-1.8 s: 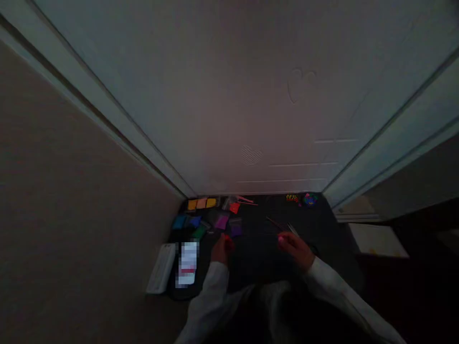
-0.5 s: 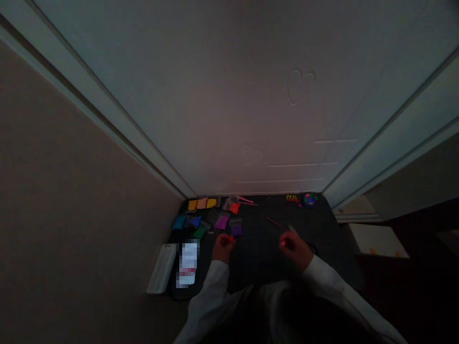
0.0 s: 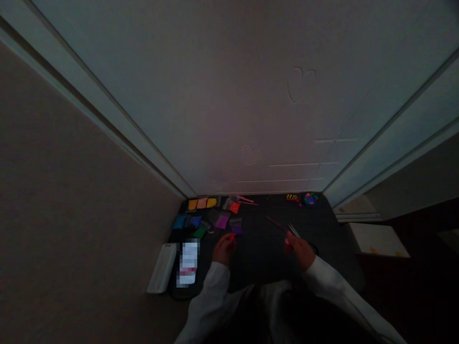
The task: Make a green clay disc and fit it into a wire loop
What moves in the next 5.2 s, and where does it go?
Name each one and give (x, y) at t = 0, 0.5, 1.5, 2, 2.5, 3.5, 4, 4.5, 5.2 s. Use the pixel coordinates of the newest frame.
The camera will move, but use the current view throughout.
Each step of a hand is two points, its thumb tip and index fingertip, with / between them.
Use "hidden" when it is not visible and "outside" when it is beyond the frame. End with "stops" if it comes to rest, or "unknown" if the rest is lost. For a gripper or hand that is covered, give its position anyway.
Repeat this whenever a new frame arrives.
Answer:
small red clay piece: (232, 239) (236, 242) (241, 240) (237, 238) hidden hidden hidden hidden hidden
left hand: (232, 240)/(233, 237) (242, 243)/(233, 245) (239, 235)/(242, 238) (243, 241)/(237, 236) unknown
right hand: (289, 233)/(287, 250) (284, 239)/(292, 239) (293, 230)/(285, 235) (286, 238)/(295, 240) (286, 236)/(295, 247) (277, 250)/(274, 250) stops

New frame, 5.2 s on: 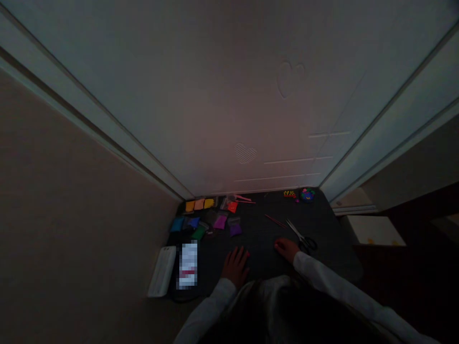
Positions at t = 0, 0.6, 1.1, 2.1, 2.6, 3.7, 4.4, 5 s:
left hand: (246, 269)/(248, 252) (254, 259)/(254, 243) (249, 266)/(250, 251) (253, 248)/(258, 235) (247, 248)/(247, 234) (266, 226)/(262, 214) (264, 242)/(260, 227) (265, 242)/(260, 227)

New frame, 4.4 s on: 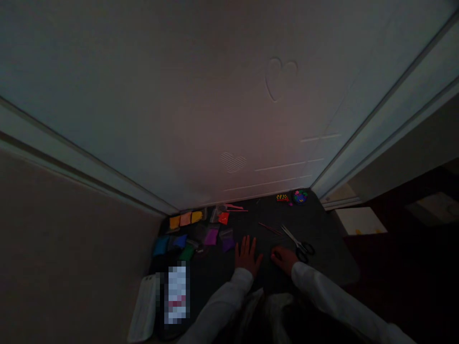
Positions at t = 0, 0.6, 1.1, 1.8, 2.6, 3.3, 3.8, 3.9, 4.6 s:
clear zip bag with dark clay: (199, 233) (199, 233) (199, 233) hidden hidden hidden (199, 232) (198, 223) (229, 283)
bag of red clay: (224, 219) (224, 219) (224, 219) (224, 219) (227, 217) (234, 223) stops
left hand: (262, 255)/(255, 238) (263, 255)/(256, 238) (262, 255)/(256, 239) (209, 231)/(206, 220) (221, 211)/(220, 210) (206, 245)/(206, 231) (200, 228)/(202, 228) (196, 227)/(200, 226) (209, 284)/(216, 273)
right hand: (273, 257)/(272, 255) (273, 256)/(272, 255) (273, 256)/(272, 256) (273, 257)/(273, 256) (272, 258)/(275, 258) (272, 259)/(275, 258) (272, 257)/(273, 255) (267, 254)/(266, 252) (254, 228)/(251, 222)

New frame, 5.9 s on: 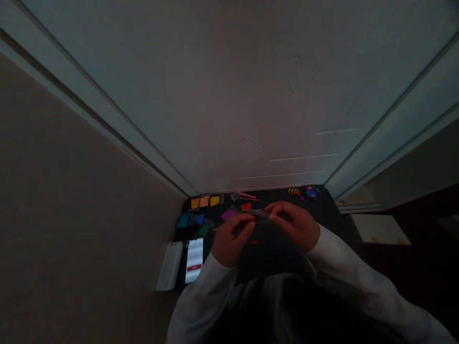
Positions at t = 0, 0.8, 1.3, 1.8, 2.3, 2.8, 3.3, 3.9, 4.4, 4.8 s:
clear zip bag with dark clay: (260, 216) (267, 220) (268, 224) (267, 227) (266, 227) (267, 230) (266, 237) (265, 229) stops
left hand: (251, 226)/(252, 221) (233, 250)/(235, 245) (234, 231)/(230, 227) (229, 235)/(228, 231) (274, 243)/(264, 214) (277, 244)/(265, 218) (274, 254)/(266, 222) (271, 238)/(267, 239) (266, 239)/(267, 246) (265, 238)/(267, 247)
right hand: (273, 218)/(273, 220) (281, 223)/(282, 225) (282, 227)/(282, 229) (279, 229)/(280, 231) (278, 229)/(279, 232) (275, 230)/(275, 235) (274, 237)/(272, 237) (273, 238)/(270, 239) (274, 234)/(275, 236) (277, 240)/(266, 237)

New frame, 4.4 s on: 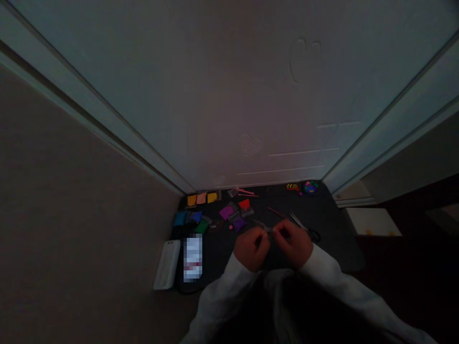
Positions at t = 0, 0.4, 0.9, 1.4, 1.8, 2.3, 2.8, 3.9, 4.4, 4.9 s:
clear zip bag with dark clay: (264, 227) (263, 228) (269, 224) (270, 223) (264, 218) (262, 217) (260, 220) (264, 218) stops
left hand: (267, 236)/(268, 244) (266, 236)/(267, 244) (267, 235)/(266, 227) (264, 236)/(263, 228) (257, 235)/(258, 221) (257, 228)/(258, 226) (257, 227)/(258, 224) (259, 225)/(260, 218) (263, 226)/(267, 227) (262, 221)/(259, 213)
right hand: (275, 231)/(276, 233) (278, 237)/(267, 235) (278, 236)/(273, 236) (279, 232)/(274, 226) (273, 239)/(265, 229) (269, 232)/(261, 227) (268, 228)/(263, 219) (270, 227)/(264, 221) (273, 224)/(268, 216) (270, 223)/(267, 220)

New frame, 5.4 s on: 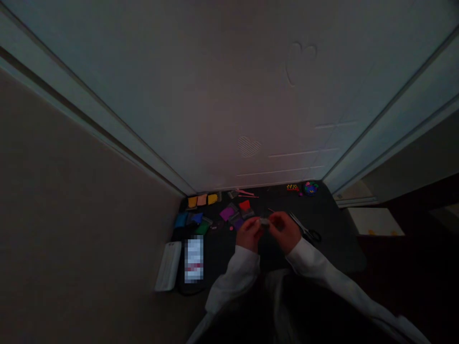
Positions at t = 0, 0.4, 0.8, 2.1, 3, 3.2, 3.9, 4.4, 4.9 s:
clear zip bag with dark clay: (264, 223) (266, 223) (272, 228) (268, 218) (270, 225) (273, 227) (274, 229) (274, 222) (276, 224)
left hand: (260, 220)/(259, 219) (262, 221)/(262, 219) (268, 229)/(270, 230) (261, 220)/(256, 217) (267, 231)/(265, 223) (270, 239)/(269, 227) (272, 242)/(269, 225) (270, 237)/(266, 224) (265, 233)/(264, 225)
right hand: (270, 225)/(271, 219) (271, 222)/(270, 221) (275, 221)/(274, 221) (279, 218)/(276, 216) (278, 221)/(276, 226) (280, 216)/(277, 224) (268, 235)/(275, 236) (273, 226)/(282, 229) (275, 226)/(283, 229)

